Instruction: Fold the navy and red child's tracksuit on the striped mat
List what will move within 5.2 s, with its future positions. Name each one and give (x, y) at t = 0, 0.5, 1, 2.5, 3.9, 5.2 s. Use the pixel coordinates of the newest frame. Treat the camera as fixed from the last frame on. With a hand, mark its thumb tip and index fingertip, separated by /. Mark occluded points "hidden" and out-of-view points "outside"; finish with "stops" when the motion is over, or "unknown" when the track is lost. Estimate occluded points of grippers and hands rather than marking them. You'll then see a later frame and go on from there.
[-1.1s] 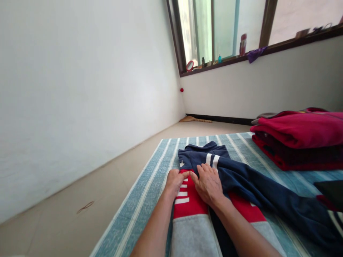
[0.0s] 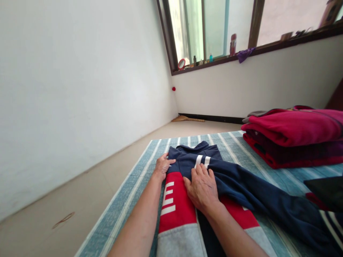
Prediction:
navy, red and grey child's tracksuit jacket: (204, 216) (201, 214) (199, 214) (219, 230) (212, 212) (207, 217)
right hand: (186, 177)/(192, 170) (186, 176)/(192, 170) (186, 176)/(191, 169) (204, 220)/(197, 212) (220, 167)/(222, 168) (219, 166)/(220, 171)

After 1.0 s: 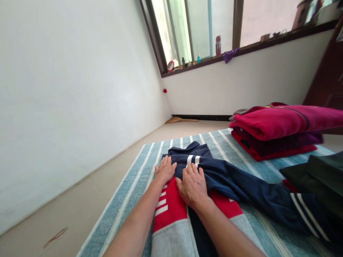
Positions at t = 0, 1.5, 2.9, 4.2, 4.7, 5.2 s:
navy, red and grey child's tracksuit jacket: (193, 212) (203, 223) (203, 209) (198, 214) (198, 209) (199, 204)
right hand: (178, 178)/(183, 170) (188, 216)/(183, 209) (210, 165)/(212, 166) (210, 164)/(211, 169) (209, 160)/(211, 167) (211, 162)/(212, 168)

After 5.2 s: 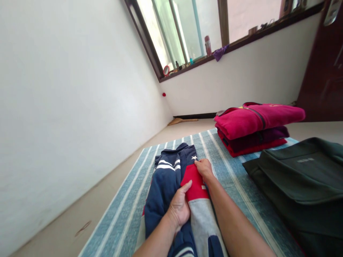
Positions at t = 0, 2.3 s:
navy, red and grey child's tracksuit jacket: (179, 198) (183, 204)
left hand: (194, 181)/(199, 179) (203, 189)/(198, 191)

